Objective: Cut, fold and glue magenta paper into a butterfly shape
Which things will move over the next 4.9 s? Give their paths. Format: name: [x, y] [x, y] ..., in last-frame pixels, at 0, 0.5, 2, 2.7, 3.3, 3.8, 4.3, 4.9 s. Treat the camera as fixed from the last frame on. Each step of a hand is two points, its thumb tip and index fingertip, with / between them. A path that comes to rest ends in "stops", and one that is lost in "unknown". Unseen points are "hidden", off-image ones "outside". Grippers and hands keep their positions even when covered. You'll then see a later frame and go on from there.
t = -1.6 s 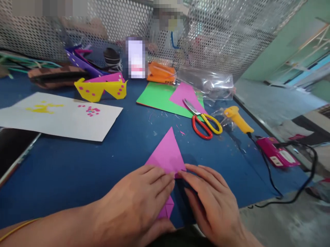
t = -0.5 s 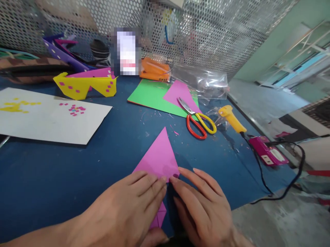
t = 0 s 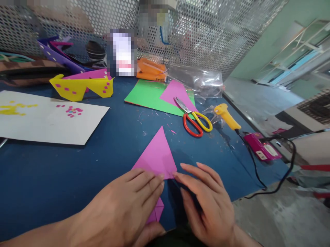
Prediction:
left hand: [167, 225]/[168, 190] [166, 224]/[168, 189] outside/[167, 192] [170, 246]/[166, 195] [165, 233]/[167, 193] [172, 234]/[165, 198] [165, 220]/[166, 201] [162, 207]/[163, 188]
right hand: [188, 191]/[177, 179] [195, 180]/[191, 179] [167, 220]/[166, 185] [171, 214]/[170, 184] [172, 209]/[169, 184] [168, 209]/[168, 184] [168, 211]/[166, 186] [175, 215]/[170, 183]

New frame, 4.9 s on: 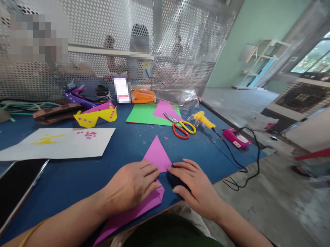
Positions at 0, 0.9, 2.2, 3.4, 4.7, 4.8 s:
left hand: [162, 184]/[162, 176] [161, 182]/[157, 174] [160, 188]/[155, 179] [162, 191]/[163, 172] [163, 188]/[162, 176] [162, 186]/[162, 177]
right hand: [172, 189]/[167, 171] [165, 202]/[164, 169] [168, 198]/[163, 169] [169, 195]/[166, 168] [167, 191]/[165, 164] [174, 174]/[171, 158]

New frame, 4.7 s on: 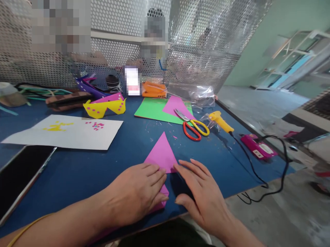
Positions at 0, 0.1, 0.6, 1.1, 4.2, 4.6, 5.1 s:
right hand: [175, 200]/[174, 167] [185, 181]/[182, 162] [180, 189]/[176, 162] [170, 205]/[169, 164] outside/[165, 193] [171, 207]/[170, 166] [177, 178]/[168, 167]

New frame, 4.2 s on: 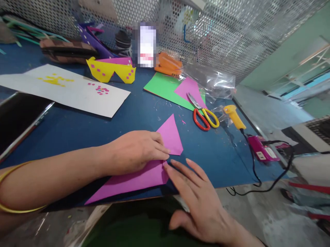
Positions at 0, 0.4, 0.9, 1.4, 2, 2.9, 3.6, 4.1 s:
folded magenta paper butterfly: [153, 160] [153, 160] [153, 160] [154, 154] [202, 100] [159, 90] [157, 94] [157, 92]
right hand: [167, 226]/[167, 171] [172, 184]/[175, 147] [180, 160]/[172, 148] [175, 148]/[168, 144] [187, 122]/[181, 121] [170, 105]/[168, 108] [170, 105]/[169, 109] [174, 102]/[168, 110]

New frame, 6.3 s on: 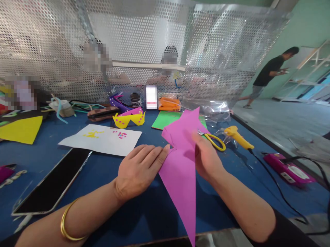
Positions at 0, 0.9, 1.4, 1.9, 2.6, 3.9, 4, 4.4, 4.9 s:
folded magenta paper butterfly: [181, 152] [181, 151] [176, 162] [172, 157] [162, 156] [170, 145] [169, 146] [167, 145] [174, 165]
left hand: [159, 157]/[172, 150] [169, 157]/[163, 171] [167, 156]/[165, 162] [161, 148]/[159, 153] [161, 146]/[152, 157] [163, 150]/[161, 155] [162, 149]/[160, 153] [162, 150]/[160, 156] [163, 153]/[160, 157]
right hand: [190, 130]/[178, 137] [177, 141]/[179, 143] [170, 152]/[170, 151] [170, 152]/[171, 152] [175, 142]/[176, 147] [185, 136]/[186, 140] [188, 135]/[190, 129] [190, 133]/[191, 128] [187, 138]/[177, 137]

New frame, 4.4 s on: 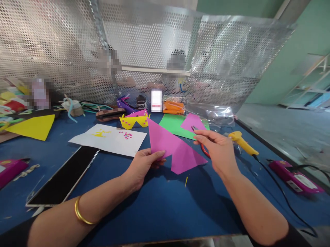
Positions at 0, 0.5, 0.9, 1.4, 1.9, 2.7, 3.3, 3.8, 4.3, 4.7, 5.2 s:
folded magenta paper butterfly: [173, 146] [180, 166] [180, 166] [180, 166] [180, 166] [180, 166] [180, 166] [181, 166] [180, 168] [179, 173] [179, 177]
left hand: [168, 151]/[165, 157] [169, 154]/[166, 158] [166, 151]/[167, 155] [162, 149]/[162, 153] [162, 152]/[163, 154] [163, 149]/[163, 151] [161, 145]/[157, 151] [168, 163]/[165, 154] [173, 170]/[169, 157] [181, 175]/[172, 163] [180, 178]/[172, 163]
right hand: [195, 136]/[196, 131] [193, 140]/[182, 140] [183, 152]/[172, 149] [179, 161]/[168, 146] [175, 170]/[166, 149] [170, 185]/[167, 145] [174, 170]/[170, 142] [187, 157]/[187, 154] [177, 165]/[181, 159] [179, 167]/[182, 162] [178, 170]/[181, 164]

